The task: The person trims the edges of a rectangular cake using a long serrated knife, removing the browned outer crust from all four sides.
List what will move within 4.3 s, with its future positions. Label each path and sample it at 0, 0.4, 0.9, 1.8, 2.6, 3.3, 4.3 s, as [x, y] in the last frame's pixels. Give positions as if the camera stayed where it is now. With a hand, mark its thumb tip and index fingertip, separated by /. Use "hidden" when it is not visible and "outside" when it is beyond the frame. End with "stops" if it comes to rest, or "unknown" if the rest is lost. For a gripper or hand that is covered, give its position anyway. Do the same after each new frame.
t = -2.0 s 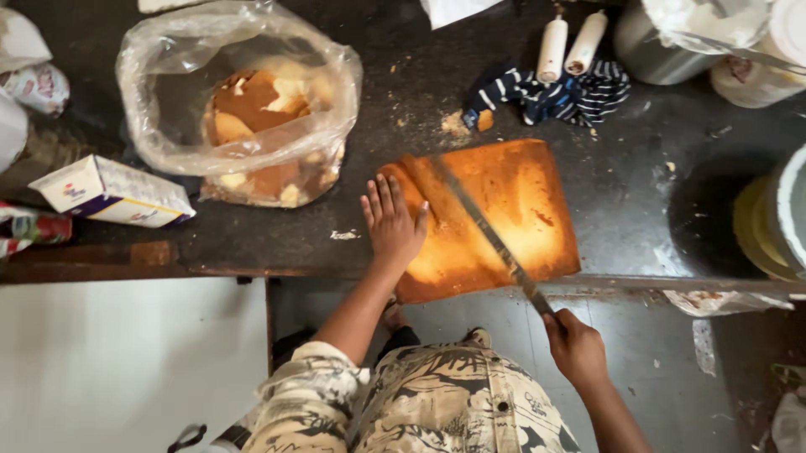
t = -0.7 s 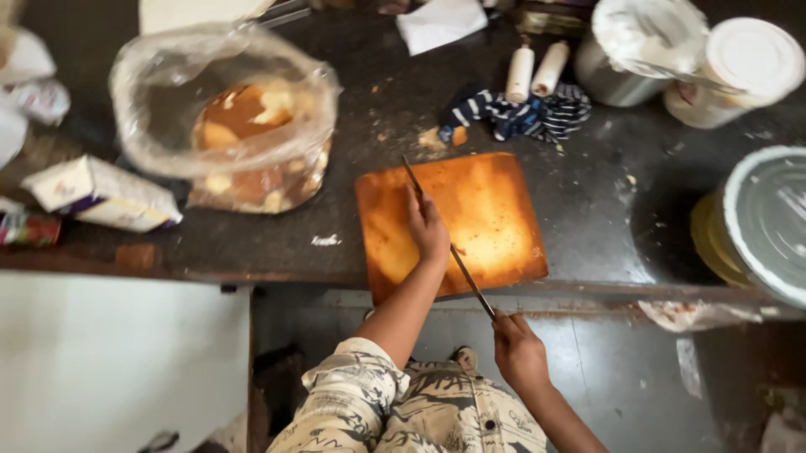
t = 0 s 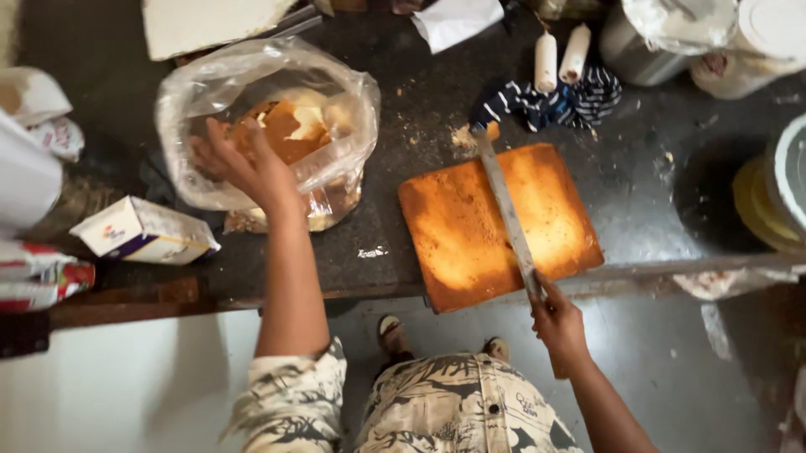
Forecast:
long serrated knife: [513, 226] [504, 241] [485, 234] [493, 263] [521, 249] [541, 228] [510, 268]
left hand: [263, 125]/[233, 124] [483, 251]/[465, 213] [482, 251]/[463, 215] [470, 240]/[445, 209] [503, 229]/[490, 203] [285, 119]/[274, 110] [501, 292]/[512, 275]
right hand: [533, 300]/[538, 273] [533, 323]/[537, 299] [520, 310]/[519, 286] [539, 341]/[535, 314] [551, 326]/[558, 299] [566, 312]/[575, 284] [556, 353]/[555, 324]

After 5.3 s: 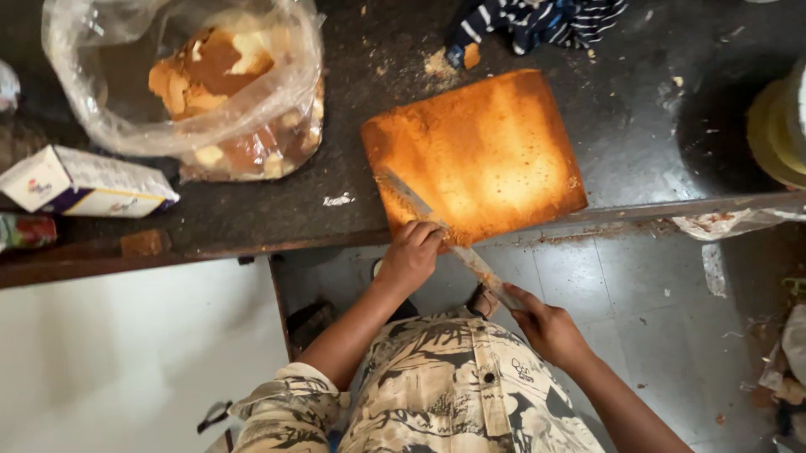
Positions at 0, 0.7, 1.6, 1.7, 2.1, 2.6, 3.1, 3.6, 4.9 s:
rectangular sponge cake: [474, 157] [474, 157] [471, 154] [482, 145] [502, 131] stops
long serrated knife: [456, 247] [426, 181] [469, 224] [463, 205] [472, 212] [457, 219] [448, 225] [454, 243] [549, 192]
left hand: [435, 243]/[442, 231] [436, 190]/[430, 183] [399, 212]/[385, 191] [402, 196]/[386, 174] [405, 188]/[404, 166] [398, 191]/[399, 169] [394, 194]/[392, 175] [386, 195]/[395, 175] [475, 150]/[482, 140]
right hand: [511, 309]/[504, 278] [501, 258]/[476, 220] [520, 308]/[520, 276] [510, 284]/[510, 254] [513, 296]/[513, 263] [501, 298]/[499, 266] [496, 305]/[497, 271] [511, 325]/[510, 292] [564, 294]/[571, 259]

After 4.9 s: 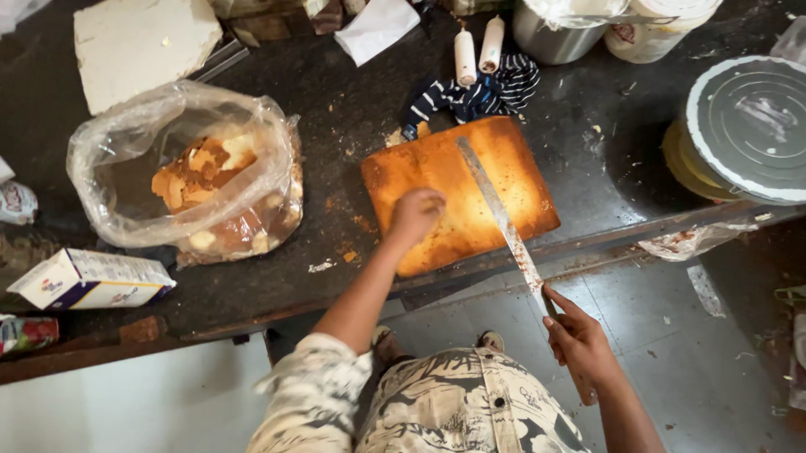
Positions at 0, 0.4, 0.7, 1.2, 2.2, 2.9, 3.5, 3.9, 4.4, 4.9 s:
rectangular sponge cake: [460, 195] [460, 195] [460, 195] [460, 195] [460, 195] [460, 195] [460, 195] [446, 192] [462, 213] [423, 203]
long serrated knife: [511, 234] [472, 250] [472, 262] [462, 270] [471, 243] [542, 214] [573, 166] [572, 163] [538, 162] [514, 168]
left hand: [441, 208]/[445, 199] [244, 200]/[229, 190] [456, 281]/[453, 250] [465, 298]/[449, 256] [421, 254]/[425, 238] [362, 210]/[353, 191] [512, 244]/[507, 218] [520, 119]/[482, 98] [567, 254]/[531, 204] [515, 244]/[485, 199]
right hand: [544, 324]/[544, 290] [515, 327]/[515, 300] [523, 338]/[519, 310] [511, 338]/[505, 310] [516, 316]/[515, 286] [548, 289]/[553, 286] [587, 241]/[590, 247] [605, 221]/[610, 238] [585, 205]/[598, 221] [558, 208]/[567, 225]

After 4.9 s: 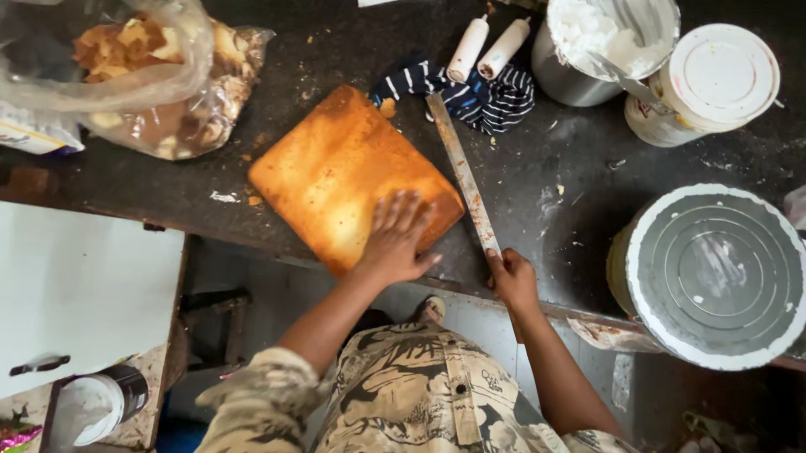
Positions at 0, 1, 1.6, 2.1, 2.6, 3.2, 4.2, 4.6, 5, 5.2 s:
long serrated knife: [471, 191] [464, 228] [446, 230] [484, 208] [465, 213] [438, 217] [404, 237] [421, 276] [406, 237] [446, 226]
left hand: [429, 265]/[424, 208] [446, 225]/[443, 187] [428, 210]/[410, 172] [442, 214]/[447, 205] [61, 25]/[34, 17] [440, 268]/[437, 225] [418, 256]/[403, 219] [410, 248]/[395, 214] [364, 217]/[329, 190] [383, 233]/[349, 206]
right hand: [491, 250]/[492, 270] [491, 285]/[494, 304] [480, 287]/[485, 308] [505, 277]/[509, 299] [494, 272]/[500, 294] [475, 280]/[484, 297] [449, 290]/[458, 303] [461, 321]/[477, 335] [461, 294]/[471, 303] [489, 288]/[500, 301]

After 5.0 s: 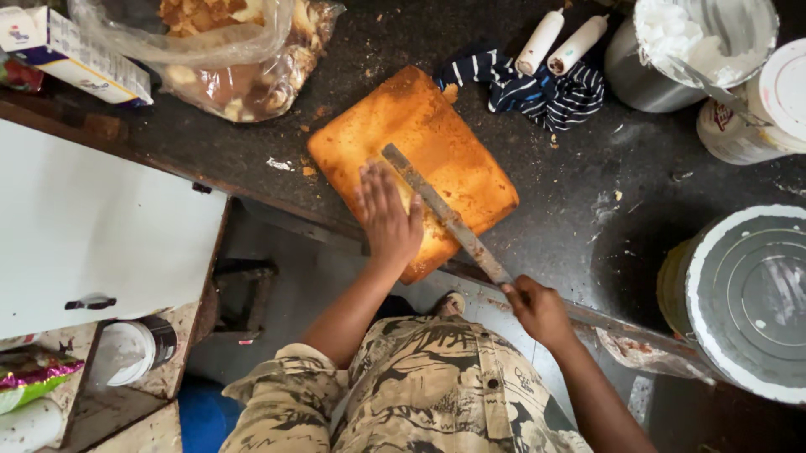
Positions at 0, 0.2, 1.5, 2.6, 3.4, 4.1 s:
long serrated knife: [455, 224] [495, 219] outside [508, 218] [487, 200] [479, 207]
left hand: [421, 198]/[390, 166] [435, 216]/[404, 186] outside [475, 188]/[475, 141] stops
right hand: [504, 288]/[511, 298] [532, 286]/[541, 300] [337, 56]/[341, 53] [483, 283]/[504, 263] [475, 267]/[491, 242] [473, 267]/[487, 241]

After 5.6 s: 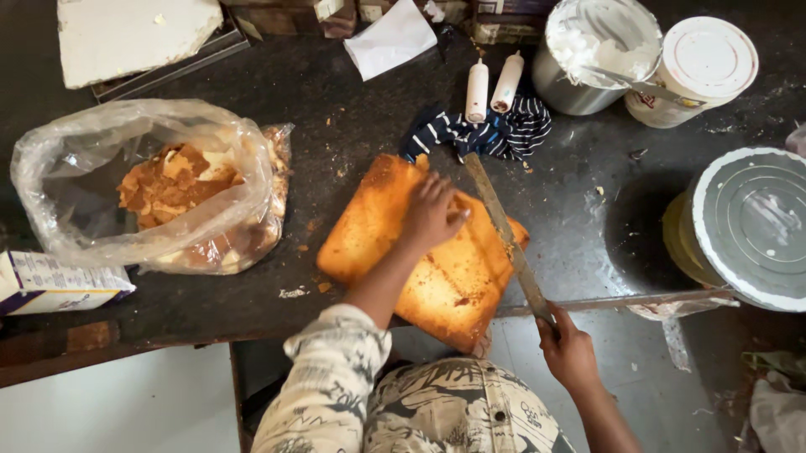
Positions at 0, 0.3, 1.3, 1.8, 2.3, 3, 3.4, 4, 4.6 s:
rectangular sponge cake: [423, 252] [423, 252] [423, 252] [423, 252] [436, 235] [480, 239] stops
long serrated knife: [513, 249] [513, 254] [455, 226] [529, 216] [506, 145] [434, 252] [426, 262] [427, 278] [422, 284]
left hand: [466, 212]/[453, 193] [463, 215]/[434, 181] [369, 181]/[381, 169] [176, 180]/[129, 181] [371, 247]/[348, 241] [372, 243]/[364, 224] [370, 242]/[364, 223] [377, 239]/[363, 225] [389, 236]/[363, 223]
right hand: [539, 323]/[547, 303] [537, 321]/[544, 301] [510, 303]/[505, 266] [532, 298]/[534, 298] [530, 220]/[529, 206] [484, 321]/[478, 295] [473, 329]/[467, 301] [471, 345]/[464, 316] [462, 355]/[458, 322]

